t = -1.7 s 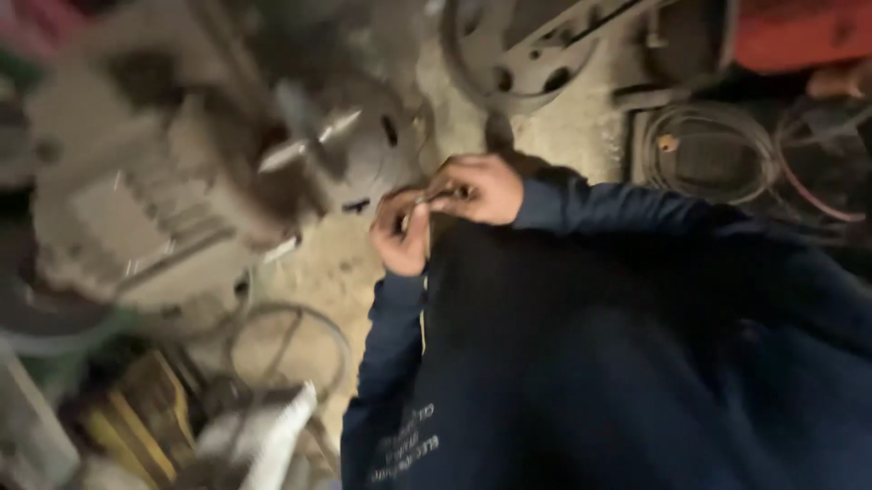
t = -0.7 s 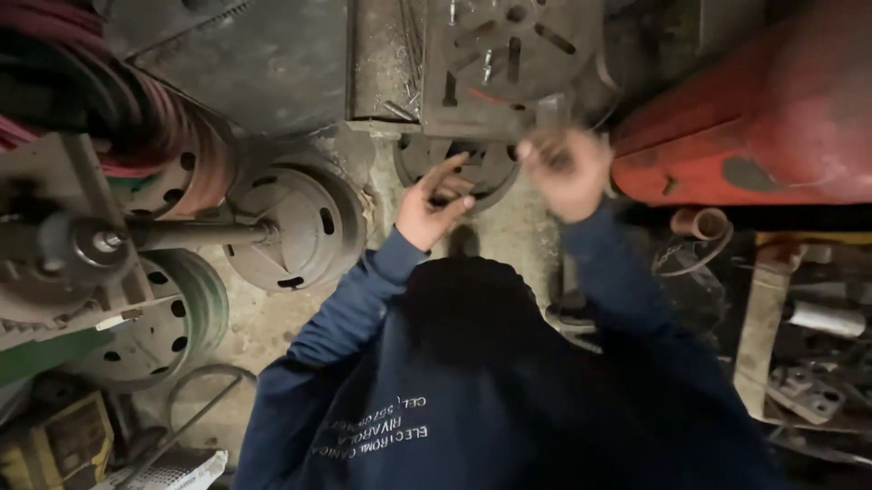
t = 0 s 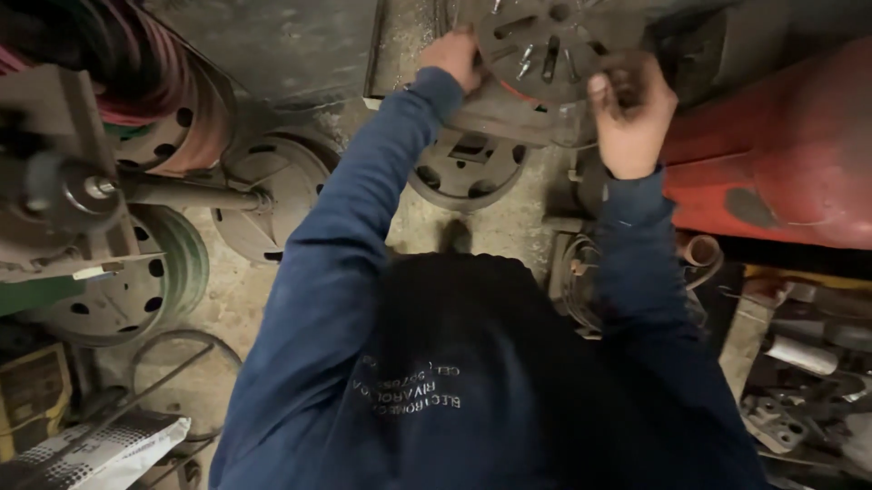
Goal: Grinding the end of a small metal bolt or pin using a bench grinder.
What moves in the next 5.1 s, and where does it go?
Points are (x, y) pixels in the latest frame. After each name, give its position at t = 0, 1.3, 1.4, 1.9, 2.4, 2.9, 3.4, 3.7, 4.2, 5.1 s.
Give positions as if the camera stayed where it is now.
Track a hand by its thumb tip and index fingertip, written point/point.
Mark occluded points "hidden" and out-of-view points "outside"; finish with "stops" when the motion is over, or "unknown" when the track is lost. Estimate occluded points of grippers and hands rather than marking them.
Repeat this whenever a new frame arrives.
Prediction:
small metal bolt: hidden (385, 198) (362, 214) (257, 263) (240, 259) (225, 259) (231, 256) (228, 257) (230, 255) (240, 252)
left hand: (486, 63)/(479, 37) (374, 214)/(359, 186) (349, 230)/(338, 207) (262, 266)/(265, 252) (241, 267)/(251, 252) (221, 269)/(240, 252) (227, 266)/(244, 250) stops
right hand: (596, 72)/(607, 65) (387, 211)/(389, 200) (365, 222)/(373, 215) (253, 272)/(247, 263) (241, 267)/(243, 258) (226, 264)/(226, 256) (232, 260)/(237, 252) (221, 264)/(239, 257) (221, 259)/(239, 254) (242, 245)/(253, 259)

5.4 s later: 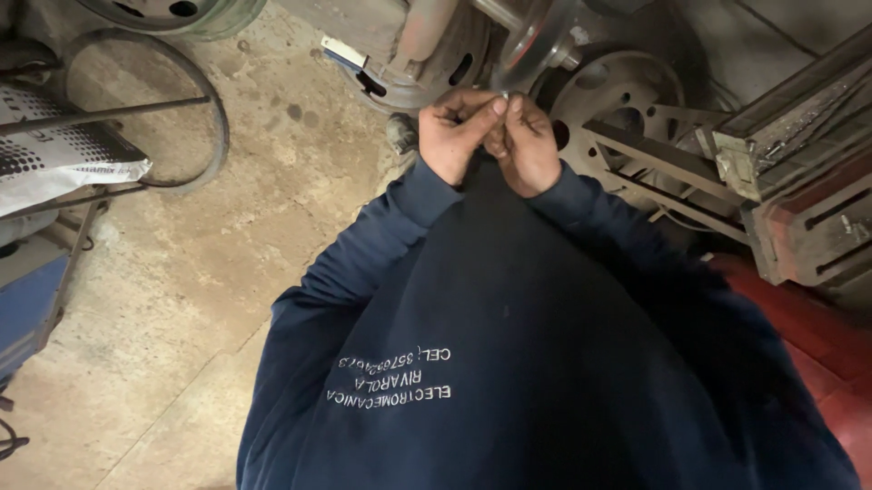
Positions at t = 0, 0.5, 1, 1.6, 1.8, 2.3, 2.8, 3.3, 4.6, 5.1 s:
small metal bolt: (505, 97) (504, 97) (497, 118) (500, 100) (498, 97) (510, 100) (505, 97) (505, 105) (515, 101) (507, 98)
left hand: (498, 106)/(500, 99) (496, 103)/(499, 99) (483, 123)/(480, 113) (483, 103)/(479, 92) (481, 100)/(480, 90) (490, 101)/(492, 97) (485, 98)/(488, 94) (485, 110)/(490, 101) (496, 98)/(495, 98) (487, 96)/(486, 90)
right hand: (519, 98)/(499, 117) (518, 98)/(497, 116) (501, 128)/(507, 116) (519, 109)/(519, 110) (518, 106)/(520, 115) (528, 110)/(520, 109) (517, 113)/(521, 110) (523, 119)/(515, 108) (527, 114)/(529, 107) (518, 109)/(522, 106)

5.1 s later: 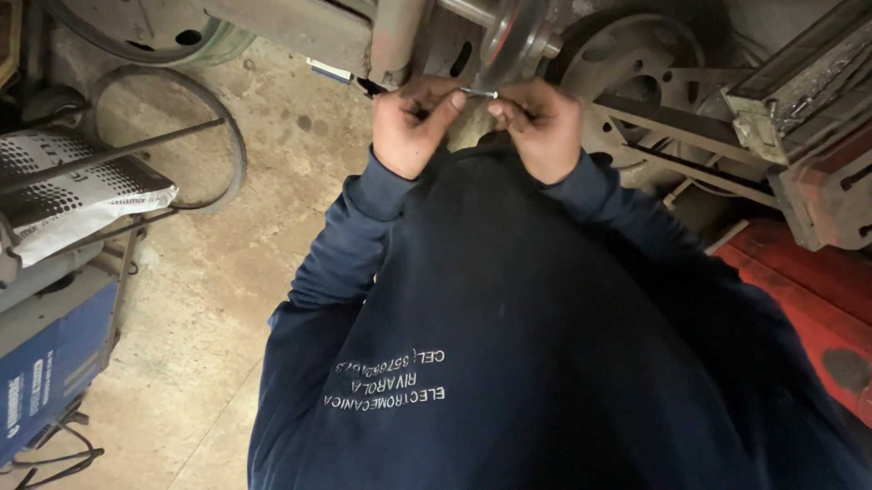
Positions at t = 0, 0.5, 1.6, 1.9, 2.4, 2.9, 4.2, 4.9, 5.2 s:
left hand: (456, 94)/(456, 87) (458, 99)/(458, 91) (458, 98)/(460, 92) (456, 102)/(450, 96) (459, 101)/(458, 93) (469, 100)/(467, 95) (468, 103)/(466, 95) (479, 117)/(482, 107) (478, 109)/(481, 101)
right hand: (494, 102)/(498, 98) (487, 103)/(490, 99) (488, 102)/(491, 96) (489, 108)/(489, 102) (487, 105)/(488, 102) (498, 106)/(499, 102) (500, 104)/(503, 102) (476, 127)/(481, 127) (478, 123)/(484, 122)

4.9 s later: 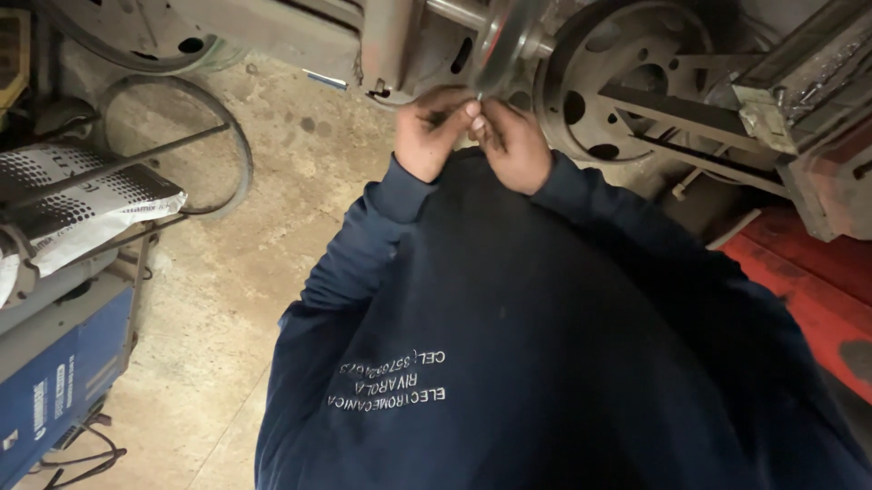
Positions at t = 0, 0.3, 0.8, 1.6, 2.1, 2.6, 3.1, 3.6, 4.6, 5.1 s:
small metal bolt: (478, 99) (478, 95) (520, 127) outside outside hidden hidden hidden hidden hidden
small metal bolt: hidden hidden hidden hidden hidden hidden hidden (585, 153) (536, 103) (545, 102)
left hand: (474, 111)/(477, 101) (473, 102)/(475, 94) (517, 131)/(523, 121) outside outside (745, 104)/(695, 108) (559, 168)/(557, 168) (569, 160)/(573, 142) (521, 112)/(513, 99) (528, 114)/(520, 97)
right hand: (472, 120)/(477, 121) (473, 116)/(480, 115) (515, 139)/(524, 131) (632, 255)/(639, 246) (632, 262)/(634, 249) (788, 142)/(794, 156) (850, 78)/(853, 75) (599, 162)/(606, 149) (557, 112)/(554, 109) (572, 106)/(560, 113)

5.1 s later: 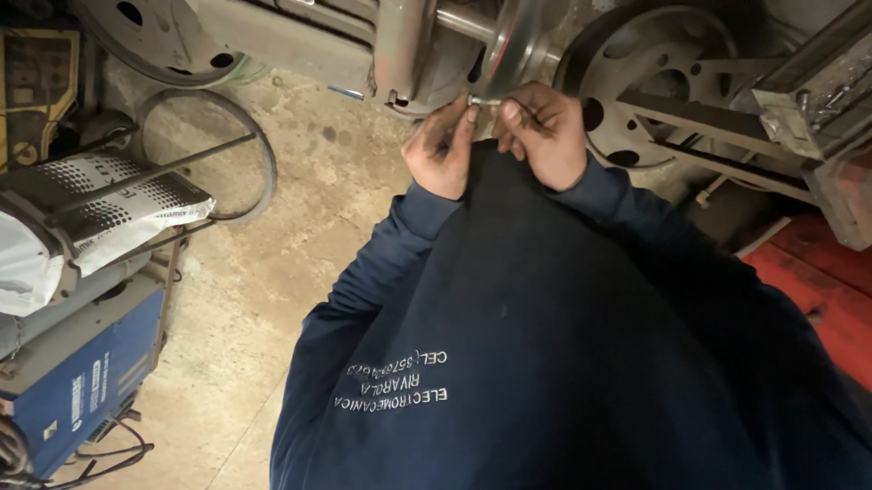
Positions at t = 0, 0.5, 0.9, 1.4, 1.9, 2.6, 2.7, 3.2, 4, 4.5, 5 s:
right hand: (509, 104)/(502, 111) (515, 97)/(507, 115) (514, 94)/(503, 110) (519, 89)/(504, 109) (508, 105)/(499, 114) (501, 107)/(504, 103) (501, 107)/(503, 105) (504, 104)/(502, 104) (507, 99)/(501, 103) (511, 95)/(502, 113) (516, 89)/(503, 110)

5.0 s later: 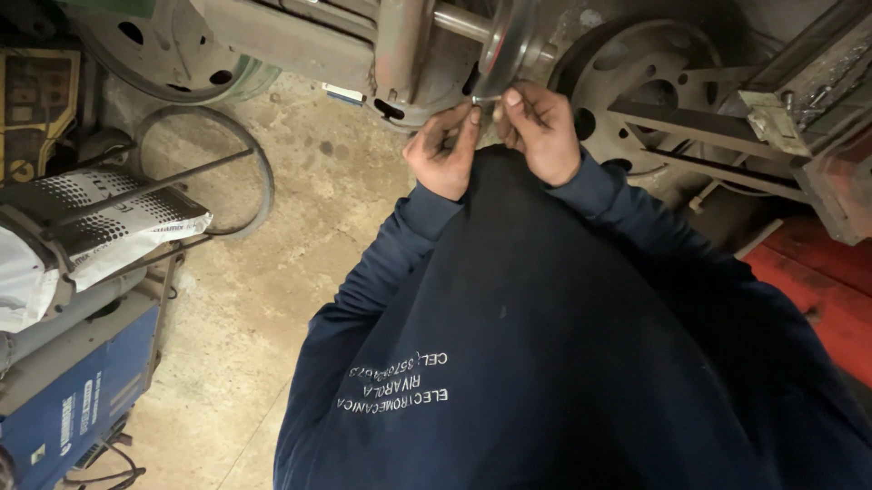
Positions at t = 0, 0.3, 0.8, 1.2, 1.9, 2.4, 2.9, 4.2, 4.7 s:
small metal bolt: (486, 99) (486, 107) (470, 127) (483, 114) (490, 113) (491, 109) (492, 109) (494, 114) (490, 106)
left hand: (475, 114)/(466, 105) (468, 120)/(460, 112) (474, 143)/(472, 118) (470, 124)/(474, 110) (474, 116)/(471, 107) (480, 116)/(471, 114) (479, 116)/(471, 110) (479, 119)/(474, 113) (477, 111)/(470, 109)
right hand: (511, 93)/(498, 115) (508, 101)/(496, 118) (475, 157)/(483, 126) (500, 123)/(503, 109) (507, 117)/(504, 113) (512, 106)/(508, 116) (517, 101)/(506, 124) (506, 120)/(505, 109) (509, 106)/(509, 128)

